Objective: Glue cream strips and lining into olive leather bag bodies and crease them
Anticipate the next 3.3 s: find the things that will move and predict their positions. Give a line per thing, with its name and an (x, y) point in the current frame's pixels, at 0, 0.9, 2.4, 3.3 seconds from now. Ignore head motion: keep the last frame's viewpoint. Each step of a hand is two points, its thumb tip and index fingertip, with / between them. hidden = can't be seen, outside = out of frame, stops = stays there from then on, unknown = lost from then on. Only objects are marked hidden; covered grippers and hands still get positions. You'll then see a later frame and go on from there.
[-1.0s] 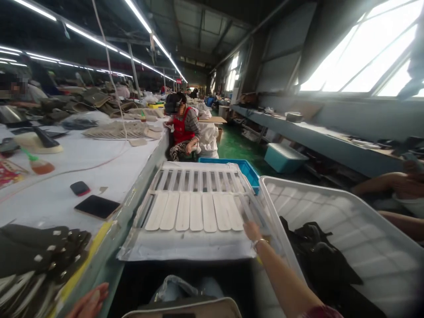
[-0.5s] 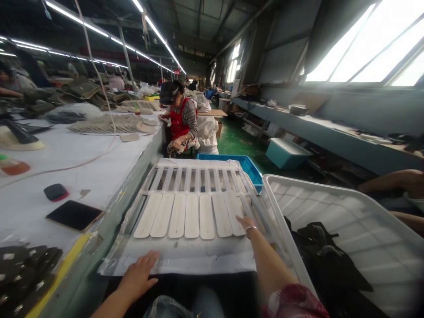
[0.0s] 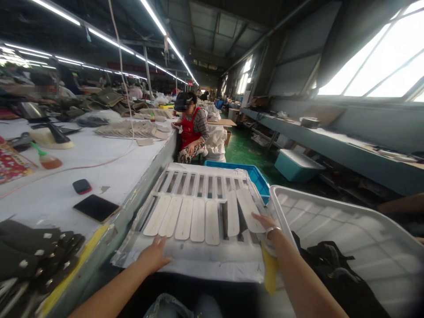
cream strip with dark lining attached: (250, 210) (233, 258) outside outside
left hand: (169, 260)/(166, 238) (229, 269)/(224, 251) outside outside

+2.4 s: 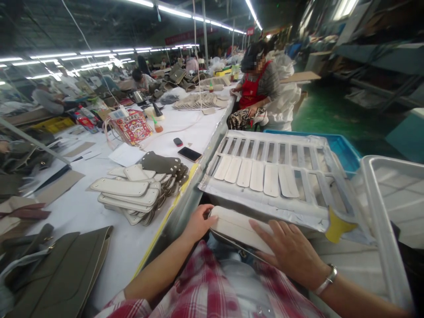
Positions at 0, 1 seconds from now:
cream strip with dark lining attached: (242, 229) (261, 241)
olive leather bag body: (235, 246) (232, 229)
left hand: (215, 217)/(214, 207) (260, 242)/(255, 238)
right hand: (260, 249)/(253, 222) (296, 230)/(288, 223)

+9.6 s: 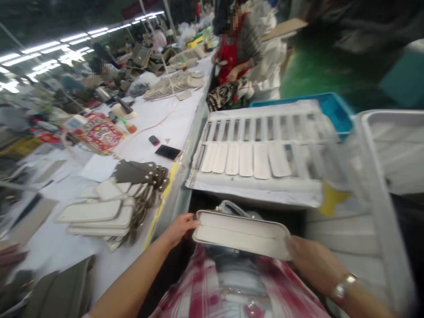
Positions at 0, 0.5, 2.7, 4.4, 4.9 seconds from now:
cream strip with dark lining attached: (242, 235) (230, 236) (233, 233) (241, 241) (236, 241)
olive leather bag body: (240, 247) (230, 247) (232, 242) (241, 249) (235, 248)
left hand: (200, 222)/(190, 227) (273, 280)/(279, 256) (198, 223)/(190, 219) (234, 230)/(248, 227) (219, 228)/(235, 224)

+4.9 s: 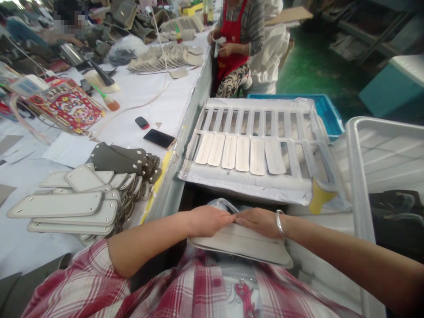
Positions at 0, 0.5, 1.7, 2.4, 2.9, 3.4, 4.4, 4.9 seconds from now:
cream strip with dark lining attached: (240, 241) (236, 236) (246, 243) (241, 243) (240, 240) (239, 237) (237, 229) (237, 231)
olive leather bag body: (238, 249) (235, 245) (246, 251) (242, 254) (239, 249) (239, 246) (238, 239) (238, 243)
left hand: (221, 227)/(239, 223) (197, 221)/(212, 214) (228, 241)/(223, 227) (266, 269)/(261, 269) (266, 261)/(264, 261) (260, 256)/(258, 253) (234, 242)/(232, 236) (218, 239)/(217, 241)
right hand: (237, 219)/(230, 223) (219, 218)/(213, 217) (268, 231)/(252, 222) (289, 272)/(283, 269) (283, 263)/(294, 273) (261, 250)/(259, 271) (236, 237)/(235, 256) (229, 237)/(223, 254)

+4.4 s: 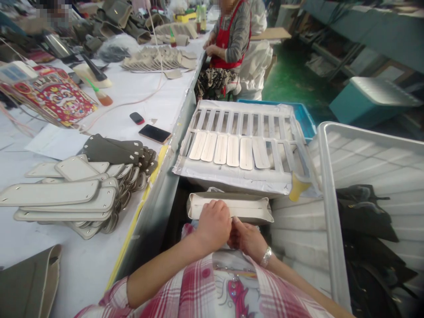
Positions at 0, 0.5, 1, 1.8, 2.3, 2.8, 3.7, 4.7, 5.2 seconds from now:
cream strip with dark lining attached: (231, 208) (231, 210) (227, 210) (231, 215) (251, 214) (241, 216) (237, 212) (238, 213) (244, 212)
olive leather bag body: (232, 216) (232, 220) (228, 220) (232, 223) (244, 222) (242, 224) (239, 217) (238, 216) (244, 213)
yellow plastic creasing tool: (298, 186) (298, 186) (298, 186) (298, 186) (298, 186) (303, 191) (273, 223) (275, 221) (273, 228)
left hand: (229, 219)/(227, 215) (215, 216)/(214, 219) (199, 217)/(198, 217) (196, 218)/(199, 215) (251, 209)/(253, 203) (259, 206)/(268, 205) (264, 209)/(279, 213) (269, 198)/(258, 210) (273, 203)/(276, 211)
right hand: (230, 215)/(230, 231) (224, 217)/(219, 230) (208, 215)/(203, 229) unknown

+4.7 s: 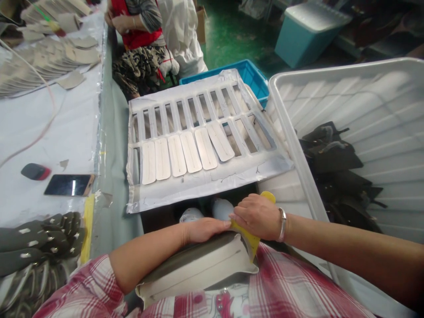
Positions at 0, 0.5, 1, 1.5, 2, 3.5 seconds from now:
cream strip with dark lining attached: (197, 269) (200, 271) (202, 271) (208, 287) (195, 283) (184, 284)
olive leather bag body: (197, 276) (200, 276) (204, 289) (213, 304) (198, 298) (185, 300)
yellow plastic creasing tool: (253, 228) (253, 238) (249, 216) (279, 251) hidden hidden
left hand: (231, 223)/(226, 239) (234, 235)/(245, 235) (235, 230)/(236, 229) (259, 287)/(243, 229) (251, 270)/(243, 228) (229, 276)/(235, 238)
right hand: (231, 215)/(242, 219) (233, 222)/(242, 228) (240, 208)/(251, 217) (301, 284)/(288, 274) unknown

